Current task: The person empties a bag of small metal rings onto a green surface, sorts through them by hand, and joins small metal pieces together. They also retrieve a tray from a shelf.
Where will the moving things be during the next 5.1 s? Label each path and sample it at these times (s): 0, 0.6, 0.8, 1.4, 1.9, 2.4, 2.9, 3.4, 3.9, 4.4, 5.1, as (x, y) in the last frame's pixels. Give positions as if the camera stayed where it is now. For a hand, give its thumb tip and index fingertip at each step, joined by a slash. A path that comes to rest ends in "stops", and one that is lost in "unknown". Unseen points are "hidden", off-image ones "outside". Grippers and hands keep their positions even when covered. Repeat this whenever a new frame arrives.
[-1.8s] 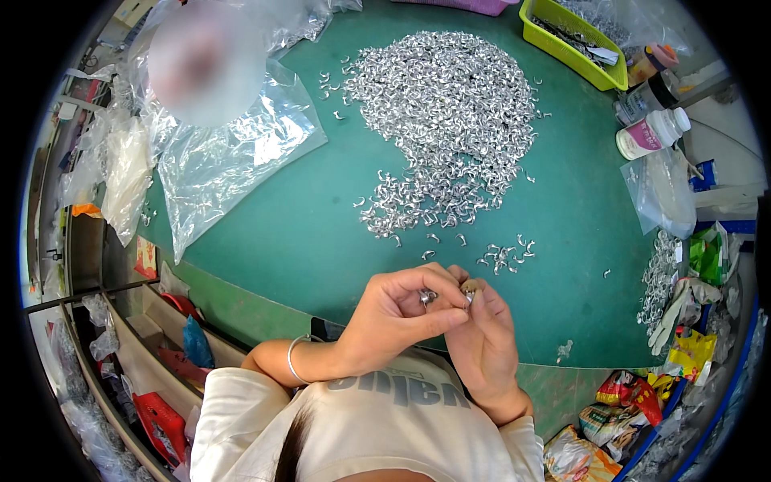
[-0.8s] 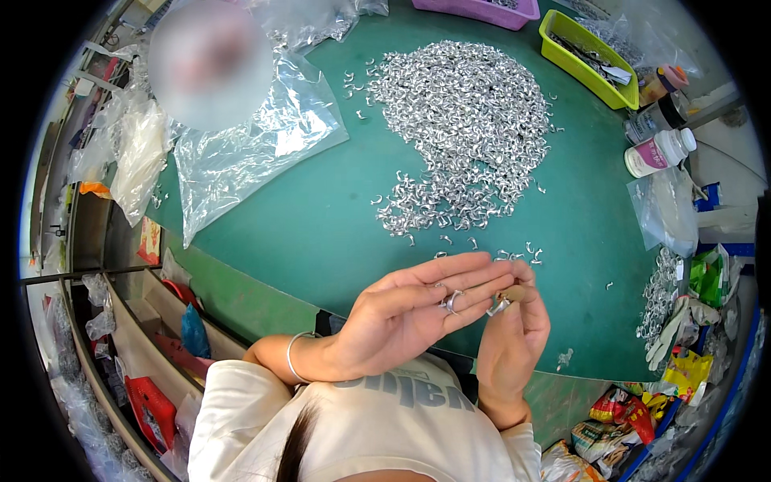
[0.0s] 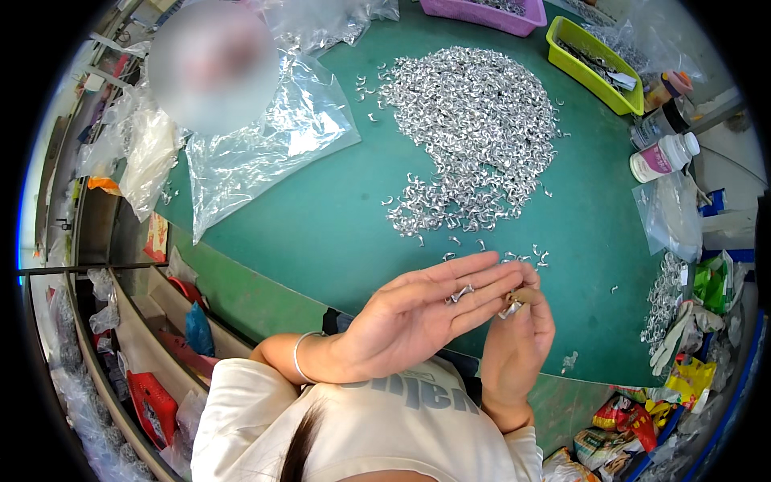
handful of small curved metal pieces: (459, 294) (453, 289) (447, 290) (429, 331) (428, 349) (424, 354) (425, 360) (437, 331) (444, 312) hidden hidden
small curved metal piece: (510, 310) (518, 305) (520, 303) (515, 310) (483, 325) (474, 329) (474, 338) (472, 346) hidden hidden hidden
left hand: (455, 294)/(499, 256) (453, 290)/(486, 267) (454, 299)/(486, 265) (449, 284)/(480, 308) (455, 318)/(468, 355) (449, 322)/(460, 356) (449, 331)/(456, 365) (447, 338)/(451, 373) (454, 288)/(473, 303) (499, 276)/(502, 262) (514, 267)/(518, 256)
right hand: (519, 309)/(508, 295) (527, 305)/(514, 290) (531, 303)/(517, 287) (524, 309)/(510, 295) (494, 317)/(475, 316) (486, 324)/(467, 318) (484, 332)/(468, 328) (483, 342)/(468, 335) (476, 318)/(481, 305) (549, 288)/(557, 279) (545, 273)/(552, 263)

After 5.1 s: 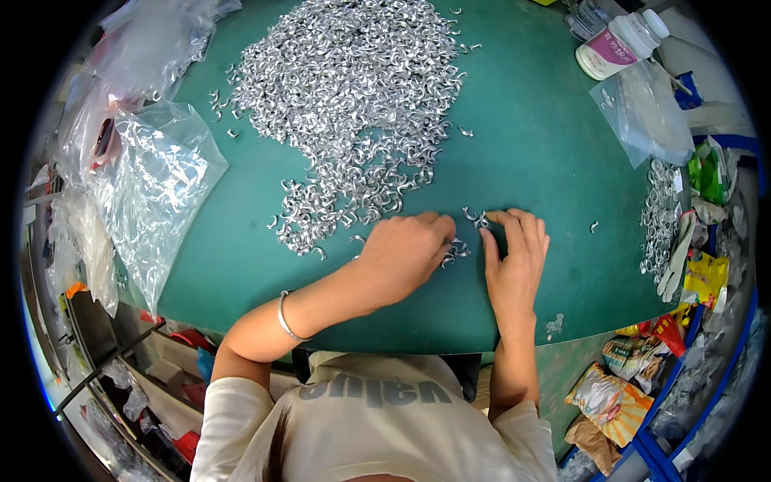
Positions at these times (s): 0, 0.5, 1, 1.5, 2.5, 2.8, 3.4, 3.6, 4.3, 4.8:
handful of small curved metal pieces: hidden hidden (408, 240) (401, 298) (399, 313) (399, 318) (390, 325) (381, 302) (389, 281) (379, 312)
small curved metal piece: hidden hidden hidden (455, 308) (449, 318) (441, 326) (439, 333) (408, 310) hidden hidden
small curved metal piece: hidden hidden hidden hidden hidden hidden hidden hidden (464, 250) (431, 315)
left hand: (447, 242)/(448, 227) (437, 227)/(444, 216) (436, 251)/(436, 248) (434, 306)/(443, 296) (428, 323)/(435, 320) (419, 324)/(436, 325) (427, 342)/(430, 332) (395, 317)/(400, 314) (413, 278)/(425, 274) (416, 319)/(424, 306)
right hand: (492, 234)/(497, 221) (529, 250)/(535, 238) (480, 270)/(486, 249) (436, 315)/(456, 298) (447, 321)/(452, 305) (446, 326)/(447, 313) (445, 321)/(435, 315) (477, 281)/(477, 269) (467, 261)/(475, 253) (432, 324)/(446, 300)

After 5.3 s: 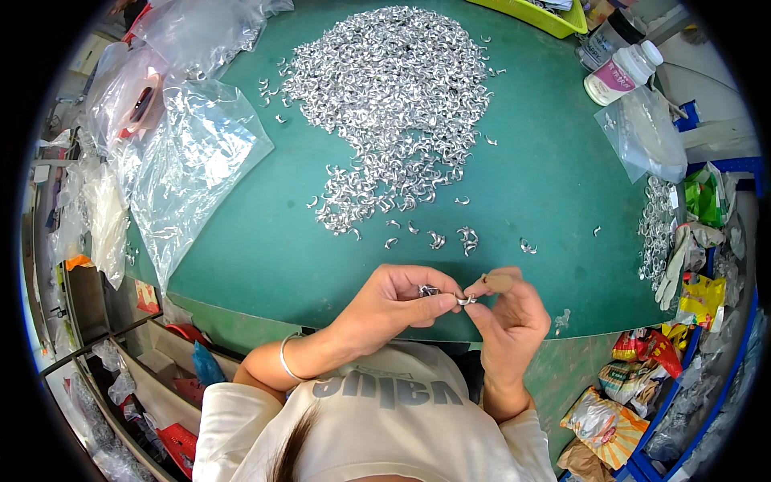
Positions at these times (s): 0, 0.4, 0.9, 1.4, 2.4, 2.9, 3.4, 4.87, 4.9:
handful of small curved metal pieces: (428, 290) (424, 291) (409, 296) (408, 299) (406, 304) (401, 311) (401, 279) hidden hidden
small curved metal piece: (465, 301) (464, 303) (460, 303) (458, 309) (456, 313) (453, 319) (446, 286) hidden hidden
left hand: (450, 297)/(460, 295) (446, 300)/(455, 296) (443, 311)/(452, 297) (443, 312)/(452, 297) (443, 323)/(446, 311) (441, 333)/(442, 320) (429, 285)/(434, 280) (448, 254)/(453, 232) (452, 252)/(456, 231)
right hand: (460, 306)/(482, 281) (461, 309)/(482, 287) (456, 314)/(477, 293) (455, 318)/(478, 296) (459, 313)/(477, 295) (456, 314)/(473, 301) (454, 284)/(463, 272) (484, 248)/(486, 233) (478, 246)/(479, 230)

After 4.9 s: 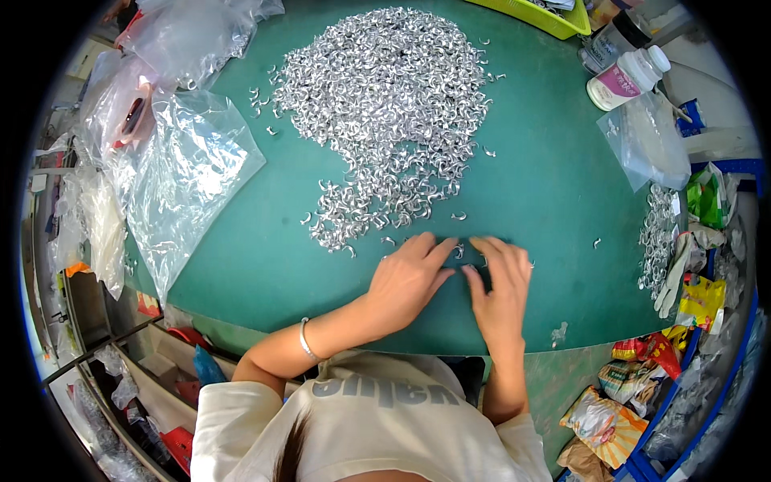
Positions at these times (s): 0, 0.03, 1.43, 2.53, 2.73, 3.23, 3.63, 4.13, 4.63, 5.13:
handful of small curved metal pieces: hidden hidden (392, 307) (386, 338) (383, 337) (383, 334) (394, 321) (388, 289) (383, 308) (378, 317)
small curved metal piece: hidden hidden (444, 312) (437, 349) (439, 348) (438, 345) hidden hidden hidden hidden
small curved metal piece: hidden hidden hidden hidden hidden hidden hidden (433, 285) (428, 307) (429, 315)
left hand: (444, 270)/(449, 247) (448, 267)/(451, 246) (431, 320)/(435, 309) (429, 361)/(431, 349) (426, 359)/(431, 346) (422, 349)/(427, 340) (395, 302)/(408, 317) (419, 293)/(424, 274) (416, 311)/(418, 300) (414, 326)/(416, 309)
right hand: (480, 263)/(483, 249) (474, 261)/(475, 246) (442, 319)/(454, 296) (439, 354)/(440, 328) (438, 356)/(448, 329) (434, 347)/(458, 339) (480, 244)/(486, 223) (446, 282)/(439, 270) (430, 314)/(437, 294) (429, 323)/(433, 303)

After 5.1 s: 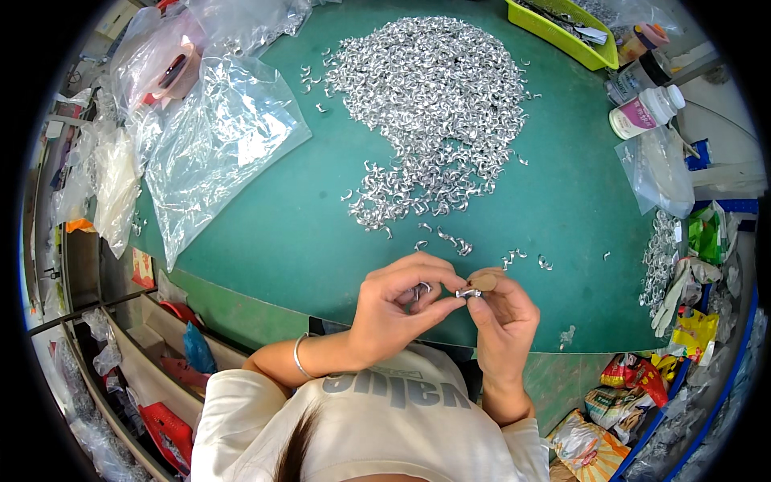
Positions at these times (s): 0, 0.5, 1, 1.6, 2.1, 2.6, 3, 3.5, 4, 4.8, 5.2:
handful of small curved metal pieces: (420, 290) (420, 293) (400, 277) (415, 281) (413, 294) (412, 300) (410, 307) (407, 307) (405, 296) (357, 258) (375, 262)
small curved metal piece: hidden hidden (468, 249) (458, 288) (459, 302) (461, 310) (459, 316) (458, 313) (452, 300) (390, 257) hidden
left hand: (453, 302)/(459, 285) (452, 304)/(457, 290) (408, 252)/(421, 260) (447, 291)/(453, 273) (448, 306)/(451, 293) (448, 315)/(450, 299) (445, 322)/(448, 307) (446, 321)/(452, 304) (440, 305)/(440, 292) (383, 249)/(385, 246) outside
right hand: (467, 301)/(473, 282) (465, 308)/(470, 289) (470, 257)/(478, 240) (462, 296)/(455, 281) (463, 307)/(464, 296) (461, 314)/(468, 304) (459, 315)/(466, 307) (460, 312)/(467, 303) (455, 305)/(461, 296) (467, 258)/(474, 241) (473, 254)/(471, 248)

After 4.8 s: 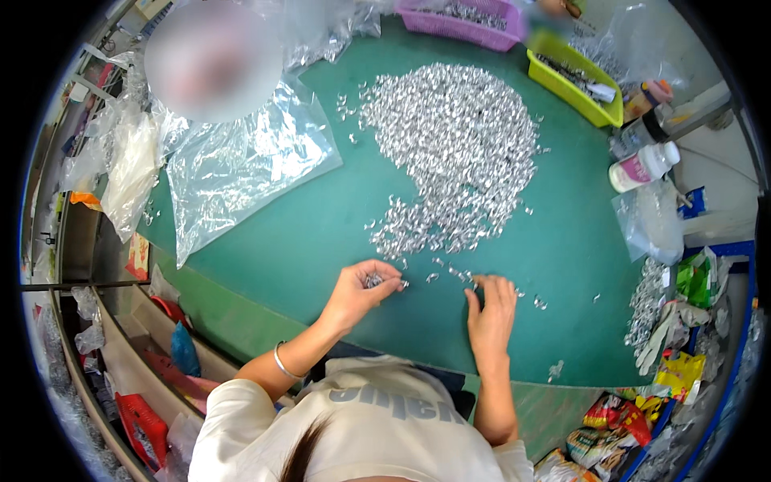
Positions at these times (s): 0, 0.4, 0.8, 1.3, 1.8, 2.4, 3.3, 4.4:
handful of small curved metal pieces: (373, 282) (391, 287) (412, 293) (442, 301) (439, 315) (438, 328) (432, 329) hidden
small curved metal piece: hidden hidden (496, 288) (477, 316) (478, 327) (475, 341) (474, 345) hidden
left hand: (398, 277)/(400, 274) (460, 23)/(465, 27) (513, 206)/(519, 199) (464, 314)/(469, 308) (463, 325)/(470, 320) (464, 348)/(471, 338) (458, 351)/(470, 338) (500, 51)/(506, 61)
right hand: (471, 293)/(479, 278) (477, 290)/(476, 284) (498, 294)/(502, 285) (477, 318)/(491, 302) (477, 333)/(501, 311) (479, 343)/(501, 324) (475, 352)/(500, 339) (498, 306)/(501, 297)

